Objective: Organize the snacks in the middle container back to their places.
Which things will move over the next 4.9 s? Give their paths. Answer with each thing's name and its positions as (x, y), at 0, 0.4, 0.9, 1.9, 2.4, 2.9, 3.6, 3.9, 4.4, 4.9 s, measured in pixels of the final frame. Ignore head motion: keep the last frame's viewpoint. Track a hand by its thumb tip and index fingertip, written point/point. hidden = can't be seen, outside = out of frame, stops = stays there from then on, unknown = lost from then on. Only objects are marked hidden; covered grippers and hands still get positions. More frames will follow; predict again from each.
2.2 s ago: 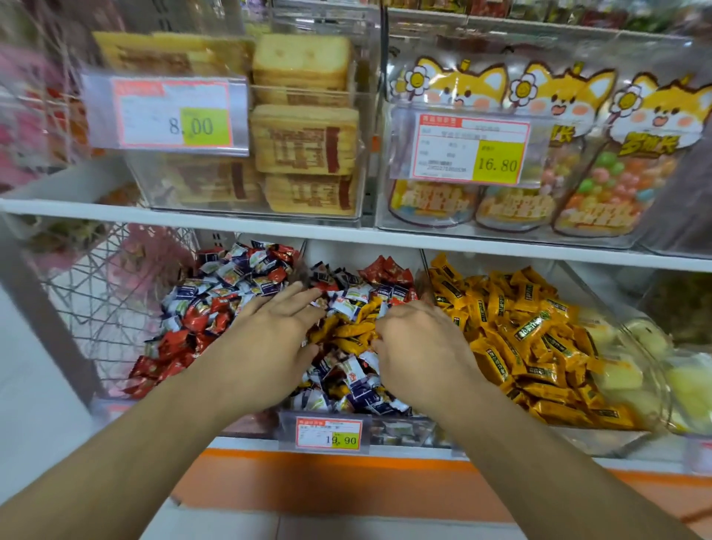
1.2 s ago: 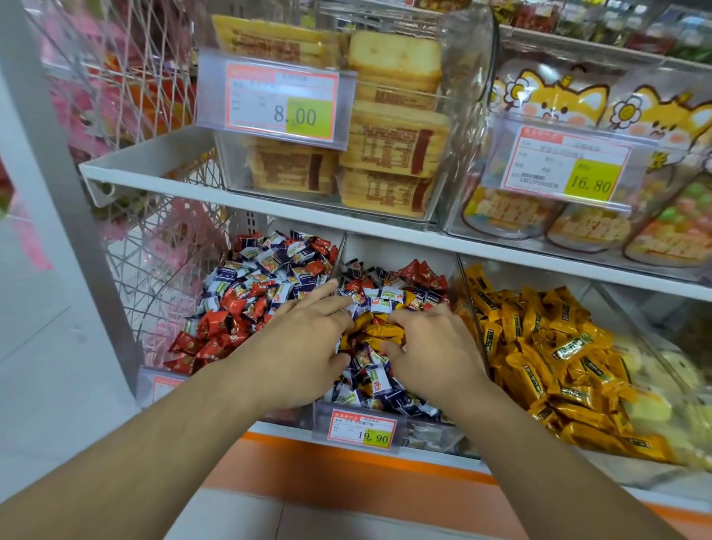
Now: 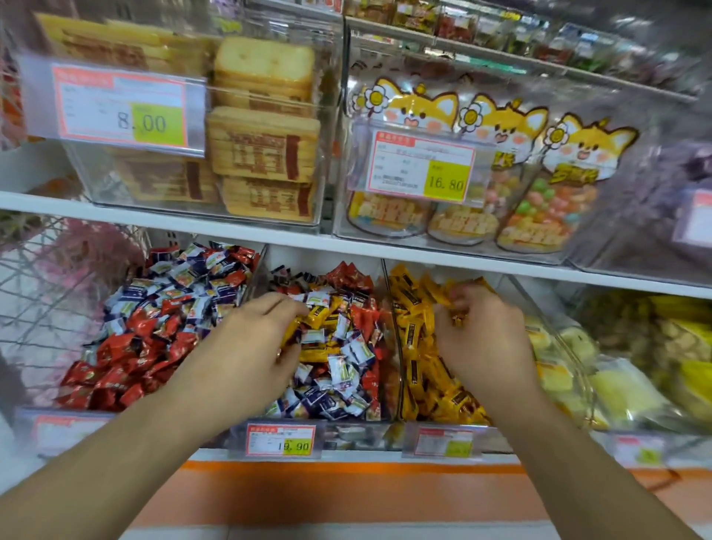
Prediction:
yellow wrapped candy: (318, 354) (318, 354) (315, 326) hidden hidden hidden hidden hidden hidden hidden
yellow wrapped candy: hidden hidden hidden (280, 332) (287, 324) (295, 314) (460, 298) hidden hidden hidden
yellow wrapped candy: hidden hidden hidden hidden hidden hidden (314, 319) (314, 319) (302, 321) (315, 303)
left hand: (303, 342)/(312, 300) (275, 345)/(279, 292) (266, 341)/(265, 291) (266, 352)/(257, 282) (267, 356)/(260, 293) (295, 318)/(295, 299) (295, 317)/(296, 294) (273, 341)/(260, 281) (267, 333)/(257, 281) (330, 316)/(317, 325)
right hand: (437, 305)/(447, 297) (337, 327)/(330, 314) (307, 333)/(307, 319) (320, 349)/(311, 344) (279, 339)/(278, 339) (308, 307)/(306, 316) (447, 308)/(461, 277) (354, 311)/(353, 287) (318, 309)/(318, 322) (327, 328)/(328, 306)

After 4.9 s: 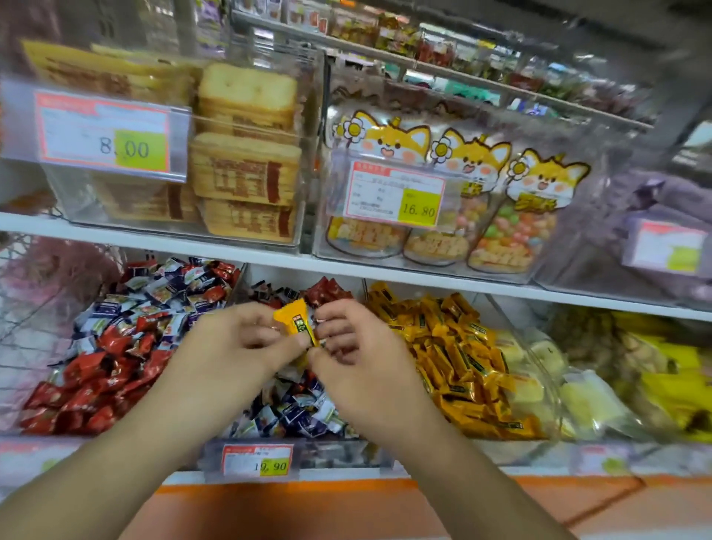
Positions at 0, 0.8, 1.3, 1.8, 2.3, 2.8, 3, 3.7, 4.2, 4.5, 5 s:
yellow wrapped candy: hidden hidden (307, 341) (307, 341) (301, 340) (316, 314) (407, 317) hidden hidden hidden hidden
yellow wrapped candy: hidden hidden hidden (299, 360) (299, 360) (299, 360) (299, 360) (301, 361) (299, 334) (336, 356) (397, 323)
left hand: (310, 334)/(297, 343) (310, 349)/(308, 343) (283, 349)/(283, 318) (257, 370)/(236, 297) (253, 367)/(235, 301) (260, 367)/(242, 302) (265, 368)/(245, 302) (253, 363)/(238, 298) (296, 350)/(286, 338) (338, 355)/(332, 364) (264, 347)/(240, 290)
right hand: (307, 346)/(308, 323) (401, 357)/(409, 311) (445, 302)/(437, 282) (314, 335)/(305, 319) (306, 346)/(294, 321) (319, 322)/(319, 307) (393, 317)/(403, 297) (305, 366)/(293, 363) (322, 323)/(313, 323) (344, 369)/(337, 344) (386, 324)/(392, 294)

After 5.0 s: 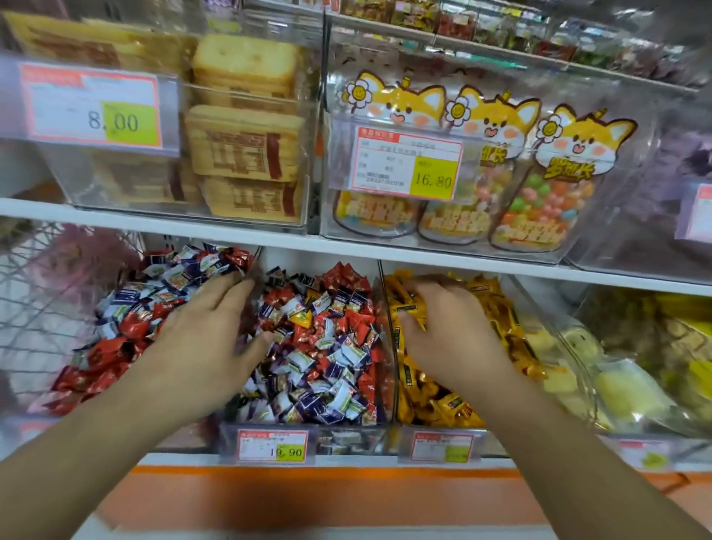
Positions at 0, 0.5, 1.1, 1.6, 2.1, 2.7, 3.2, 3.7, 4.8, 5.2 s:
yellow wrapped candy: (300, 318) (300, 318) (305, 322) (448, 311) hidden hidden hidden hidden hidden hidden
yellow wrapped candy: hidden hidden hidden hidden hidden (224, 348) (224, 348) (225, 354) (415, 302) hidden
left hand: (274, 333)/(249, 276) (264, 343)/(233, 276) (267, 349)/(263, 276) (265, 344)/(256, 283) (249, 346)/(239, 281) (244, 358)/(236, 283) (243, 361)/(237, 284) (232, 380)/(230, 291) (304, 315)/(296, 288) (246, 340)/(238, 277)
right hand: (401, 309)/(407, 279) (293, 318)/(309, 295) (294, 341)/(304, 286) (429, 328)/(444, 279) (272, 355)/(257, 312) (318, 356)/(307, 336) (283, 359)/(295, 373) (258, 357)/(249, 334) (415, 313)/(417, 300) (310, 344)/(299, 316)

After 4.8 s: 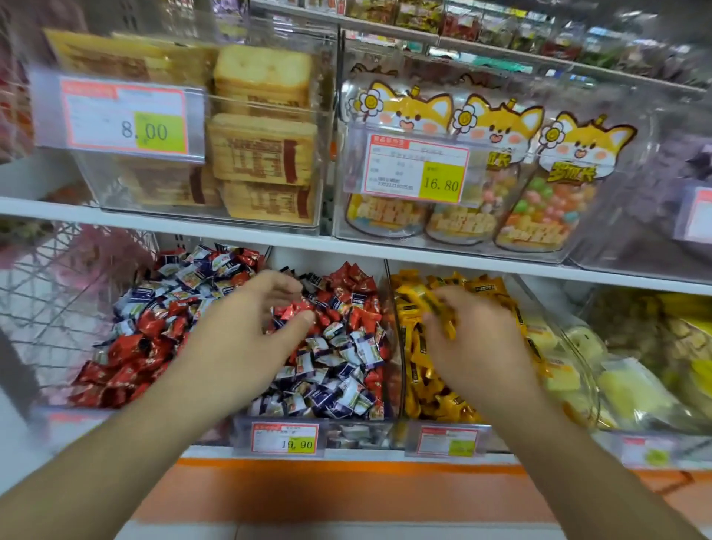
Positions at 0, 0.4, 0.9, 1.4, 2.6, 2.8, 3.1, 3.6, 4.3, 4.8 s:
yellow wrapped candy: hidden hidden hidden hidden (263, 364) (288, 323) (311, 314) (484, 317) hidden hidden
left hand: (317, 312)/(308, 287) (259, 337)/(251, 276) (253, 336)/(249, 279) (254, 335)/(251, 281) (253, 334)/(251, 283) (270, 334)/(273, 296) (312, 336)/(311, 335) (314, 365)/(321, 350) (286, 373)/(304, 367) (274, 374)/(300, 371)
right hand: (423, 311)/(424, 299) (321, 341)/(309, 314) (262, 375)/(263, 365) (328, 327)/(317, 315) (274, 349)/(267, 355) (309, 302)/(302, 305) (335, 306)/(334, 300) (458, 310)/(456, 306) (322, 377)/(311, 371) (309, 399)/(295, 380)

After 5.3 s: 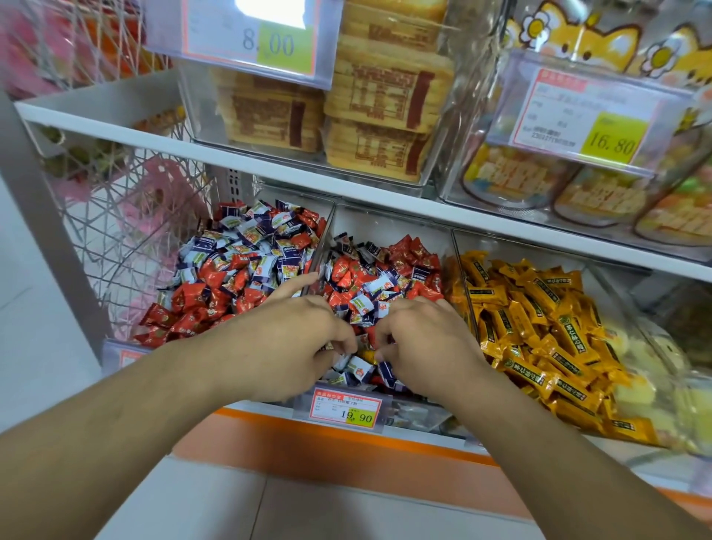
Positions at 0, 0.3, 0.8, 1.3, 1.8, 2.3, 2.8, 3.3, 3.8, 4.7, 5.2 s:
yellow wrapped candy: (368, 356) (368, 356) (377, 316) (472, 307) (606, 315) hidden hidden hidden hidden hidden hidden
left hand: (342, 340)/(365, 339) (341, 340)/(365, 337) (357, 328)/(373, 318) (423, 335)/(421, 324) (426, 367)/(448, 335) (374, 339)/(385, 325) (391, 368)/(403, 354) (373, 342)/(400, 333) (354, 362)/(387, 332) (380, 380)/(395, 363) (388, 372)/(397, 360)
right hand: (372, 347)/(380, 349) (384, 344)/(359, 334) (384, 302)/(379, 304) (445, 302)/(443, 288) (538, 321)/(530, 277) (461, 336)/(444, 316) (460, 336)/(445, 323) (459, 337)/(446, 329) (458, 337)/(445, 332) stops

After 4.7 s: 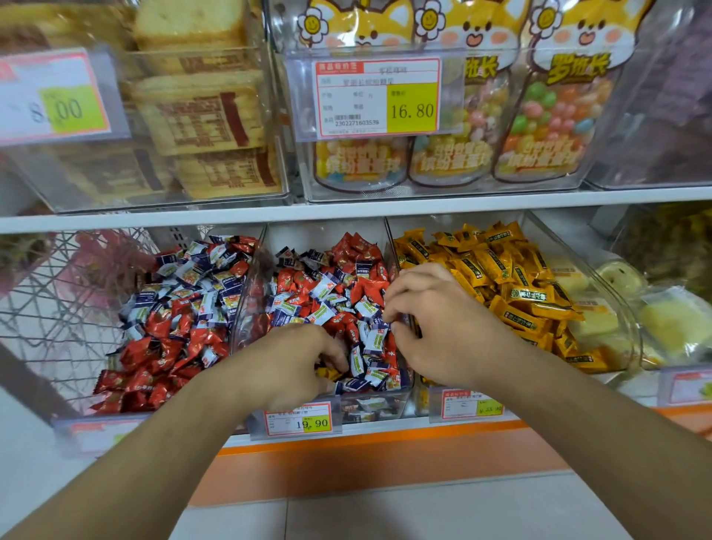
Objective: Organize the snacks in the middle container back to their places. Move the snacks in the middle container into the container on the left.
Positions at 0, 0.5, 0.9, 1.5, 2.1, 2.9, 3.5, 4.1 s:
yellow wrapped candy: (327, 373) (331, 363) (335, 355) (442, 254) hidden hidden hidden hidden
left hand: (336, 382)/(351, 362) (341, 373)/(351, 358) (334, 354)/(337, 350) (361, 306)/(369, 292) (329, 359)/(324, 351) (290, 327)/(291, 268) (259, 341)/(255, 271) (259, 337)/(257, 274)
right hand: (394, 321)/(382, 323) (390, 324)/(378, 319) (391, 322)/(379, 314) (436, 274)/(441, 246) (394, 321)/(383, 302) (387, 320)/(377, 279) (325, 332)/(311, 306) (309, 328)/(295, 287)

